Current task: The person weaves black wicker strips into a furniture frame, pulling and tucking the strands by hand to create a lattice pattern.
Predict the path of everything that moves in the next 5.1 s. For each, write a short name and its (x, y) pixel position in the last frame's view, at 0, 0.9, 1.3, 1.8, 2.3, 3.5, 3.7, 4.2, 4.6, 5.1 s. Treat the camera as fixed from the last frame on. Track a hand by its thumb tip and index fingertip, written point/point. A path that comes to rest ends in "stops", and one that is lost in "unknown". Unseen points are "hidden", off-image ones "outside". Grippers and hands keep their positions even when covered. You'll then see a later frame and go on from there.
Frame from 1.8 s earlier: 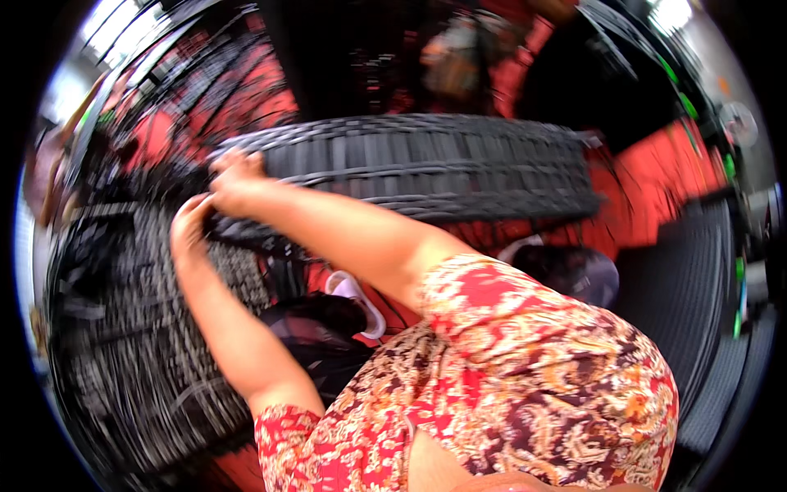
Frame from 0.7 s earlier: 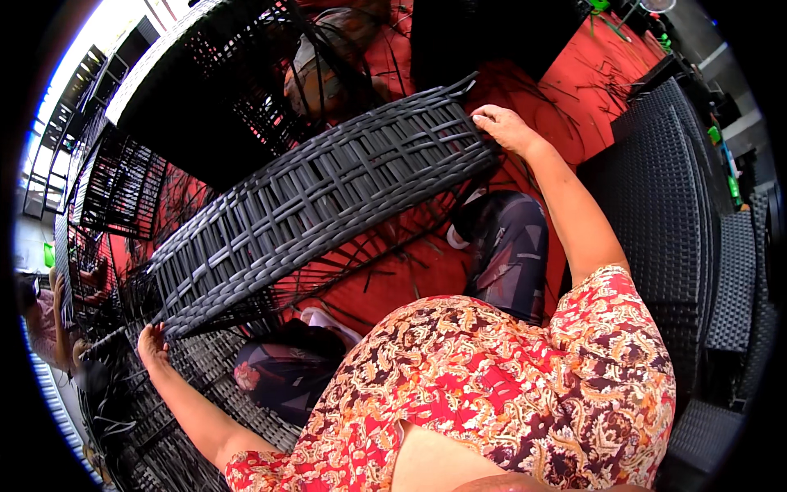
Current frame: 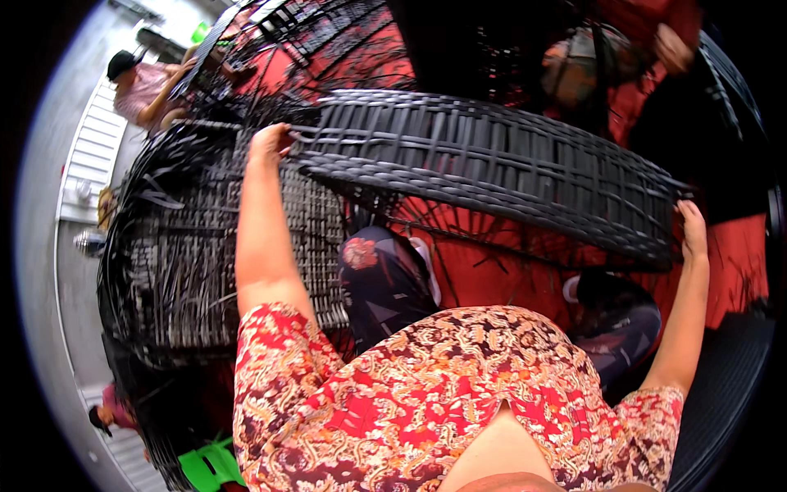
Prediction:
black woven wicker furniture frame: (486, 166) (525, 174) (531, 170) (519, 162) (488, 168) (532, 166) (538, 168) (491, 163) (497, 162) (502, 165)
left hand: (288, 124)/(288, 127) (307, 91)/(296, 84) (423, 118)/(427, 91) (394, 110)/(399, 92) (313, 135)/(313, 129) (484, 204)/(493, 174) (453, 198)/(461, 152) (419, 197)/(424, 153) (390, 190)/(392, 153) (352, 171)/(354, 149)
right hand: (679, 202)/(677, 207) (696, 204)/(706, 200) (569, 154)/(578, 128) (595, 148)/(601, 131) (662, 231)/(658, 234) (542, 231)/(558, 196) (570, 235)/(592, 196) (589, 251)/(608, 215) (596, 247)/(617, 212) (607, 244)/(627, 215)

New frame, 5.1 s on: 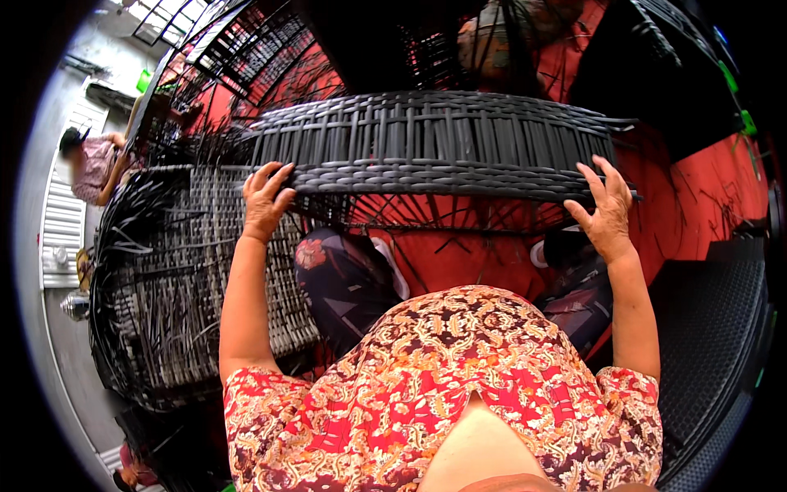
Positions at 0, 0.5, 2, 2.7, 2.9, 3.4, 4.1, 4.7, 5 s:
black woven wicker furniture frame: (433, 145) (420, 143) (466, 143) (455, 146) (449, 147) (446, 148) (453, 149) (423, 148) (429, 151)
left hand: (292, 189)/(289, 167) (361, 125)/(356, 95) (293, 107)/(286, 93) (320, 91)/(311, 101) (318, 89)/(308, 102) (476, 84)/(458, 88) (504, 81)/(479, 86) (493, 88)/(483, 91) (463, 81)/(440, 92)
right hand: (568, 200)/(582, 164) (436, 121)/(442, 86) (492, 101)/(503, 66) (548, 88)/(564, 101) (547, 85)/(561, 99) (510, 80)/(524, 91) (520, 83)/(534, 91) (520, 86)/(518, 86) (572, 104)/(571, 100)

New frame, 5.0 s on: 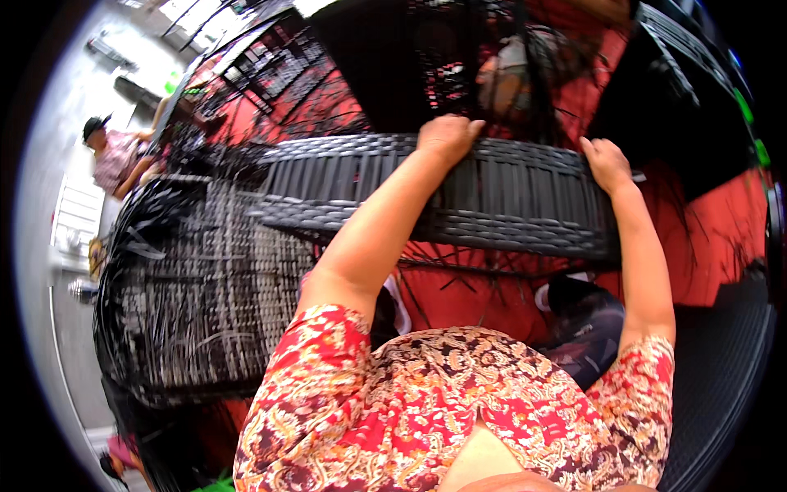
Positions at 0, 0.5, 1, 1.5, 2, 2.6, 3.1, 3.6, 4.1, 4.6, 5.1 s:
black woven wicker furniture frame: (449, 191) (451, 190) (437, 182) (429, 183) (430, 181) (421, 179) (435, 178) (440, 181) (478, 182) (484, 176) (465, 183)
left hand: (485, 126)/(463, 134) (490, 123)/(469, 132) (346, 119)/(332, 132) (348, 115)/(331, 133) (353, 145)/(346, 133) (362, 225)/(361, 188) (327, 222)/(323, 182) (325, 218)/(321, 189) (394, 226)/(393, 182) (454, 224)/(464, 197) (522, 235)/(533, 184)
right hand: (586, 150)/(585, 146) (587, 142)/(586, 143) (438, 127)/(450, 124) (408, 120)/(432, 134) (412, 170)/(425, 144) (413, 227)/(417, 190) (457, 230)/(461, 181) (468, 229)/(469, 194) (503, 237)/(518, 192) (512, 232)/(526, 201) (565, 234)/(571, 180)

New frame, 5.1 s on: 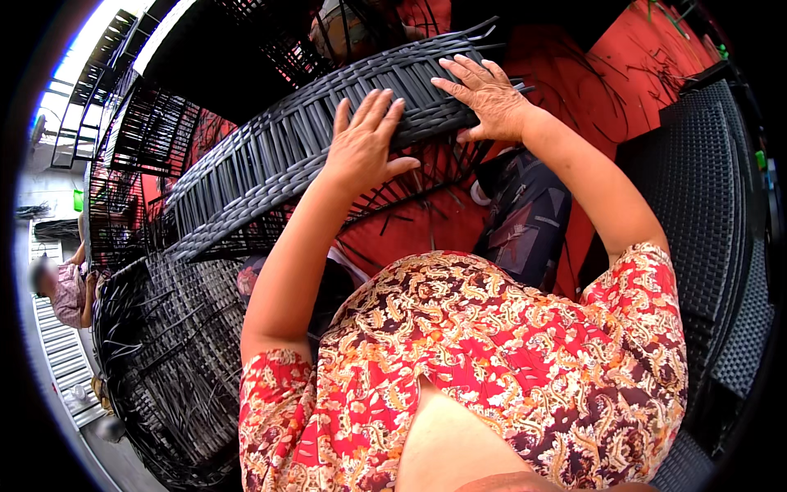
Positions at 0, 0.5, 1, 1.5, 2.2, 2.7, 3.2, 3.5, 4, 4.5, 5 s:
black woven wicker furniture frame: (332, 138) (339, 134) (303, 138) (292, 148) (276, 152) (251, 162) (225, 178) (220, 186) (217, 192) stops
left hand: (412, 157)/(398, 103) (422, 152)/(418, 110) (418, 152)/(408, 101) (418, 148)/(393, 103) (310, 184)/(272, 137) (301, 188)/(265, 158) (182, 249)/(196, 236) (181, 245)/(185, 235) (180, 250)/(183, 237) (191, 246)/(182, 234) (192, 244)/(185, 231)
right hand: (462, 134)/(440, 80) (466, 130)/(451, 88) (447, 146)/(412, 91) (435, 136)/(400, 97) (350, 172)/(296, 129) (344, 171)/(293, 138) (214, 243)/(178, 203) (213, 237)/(182, 205) (211, 240)/(179, 219) (194, 239)/(186, 231) (194, 237)/(191, 230)

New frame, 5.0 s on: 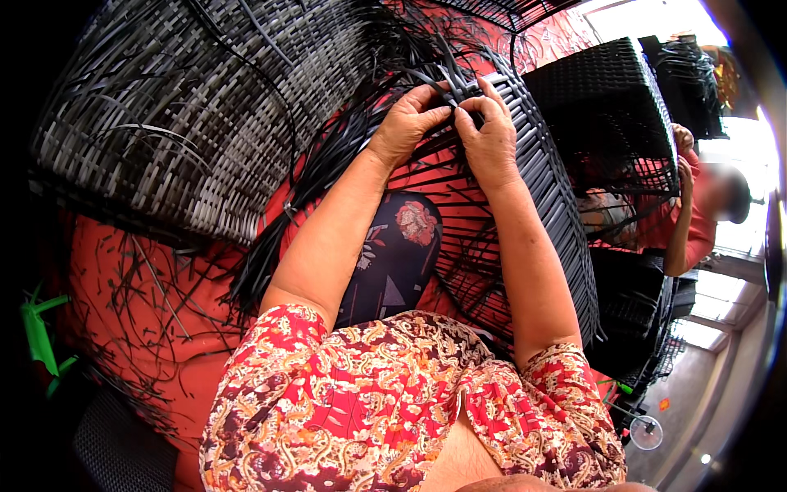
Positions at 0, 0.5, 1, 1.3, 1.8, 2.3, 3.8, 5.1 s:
black woven wicker furniture frame: (535, 191) (537, 192) (536, 192) (537, 195) (538, 198) (539, 199) (533, 222) (547, 206)
left hand: (448, 109)/(455, 88) (452, 108)/(456, 84) (452, 111)/(456, 87) (453, 112)/(459, 87) (452, 112)/(456, 87) (453, 112)/(459, 90) (303, 221)/(303, 219) (276, 255)/(269, 251)

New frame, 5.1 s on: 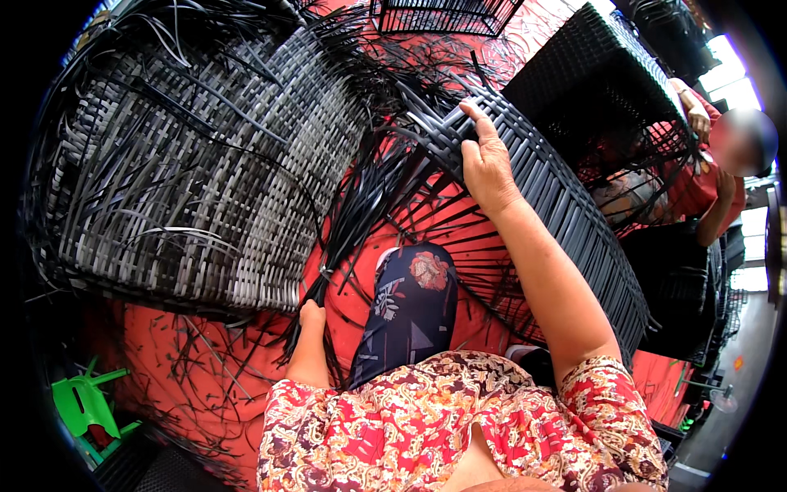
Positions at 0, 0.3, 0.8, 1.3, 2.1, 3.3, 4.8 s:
black woven wicker furniture frame: (559, 203) (557, 202) (545, 215) (547, 209) (539, 223) stops
few long black wicker strips: hidden hidden (316, 307) (306, 328) (483, 344) (539, 353) (620, 382)
left hand: (322, 309)/(314, 306) (315, 311)/(314, 310) (322, 294)/(322, 302) (304, 311)/(308, 313) (394, 339)/(389, 343) (530, 333)/(522, 326) (592, 286)/(592, 282)
right hand: (472, 143)/(465, 106) (461, 136)/(452, 103) (460, 123)/(447, 100) (439, 130)/(435, 108) (538, 371)/(549, 367) (551, 371)/(544, 381) (671, 397)/(672, 394)

